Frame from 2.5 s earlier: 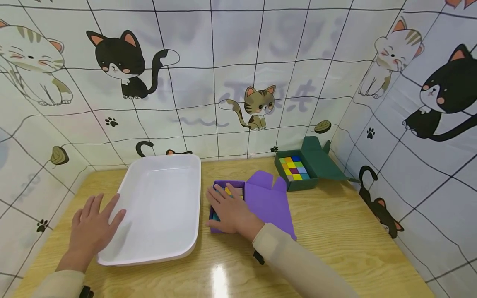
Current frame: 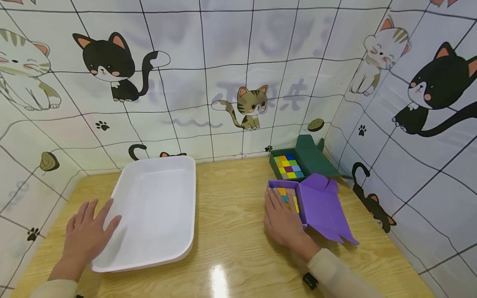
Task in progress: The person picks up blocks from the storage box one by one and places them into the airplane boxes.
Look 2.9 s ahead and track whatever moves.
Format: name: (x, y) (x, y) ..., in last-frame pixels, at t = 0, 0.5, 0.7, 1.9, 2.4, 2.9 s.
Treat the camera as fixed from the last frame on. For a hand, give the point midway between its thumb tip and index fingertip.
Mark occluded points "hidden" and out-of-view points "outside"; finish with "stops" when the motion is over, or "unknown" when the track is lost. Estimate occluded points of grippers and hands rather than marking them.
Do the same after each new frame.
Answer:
purple cardboard box with blocks: (307, 206) (316, 205) (319, 203) (324, 200) (326, 201) hidden
right hand: (269, 204) (279, 204) (285, 204) (294, 207) (294, 206) unknown

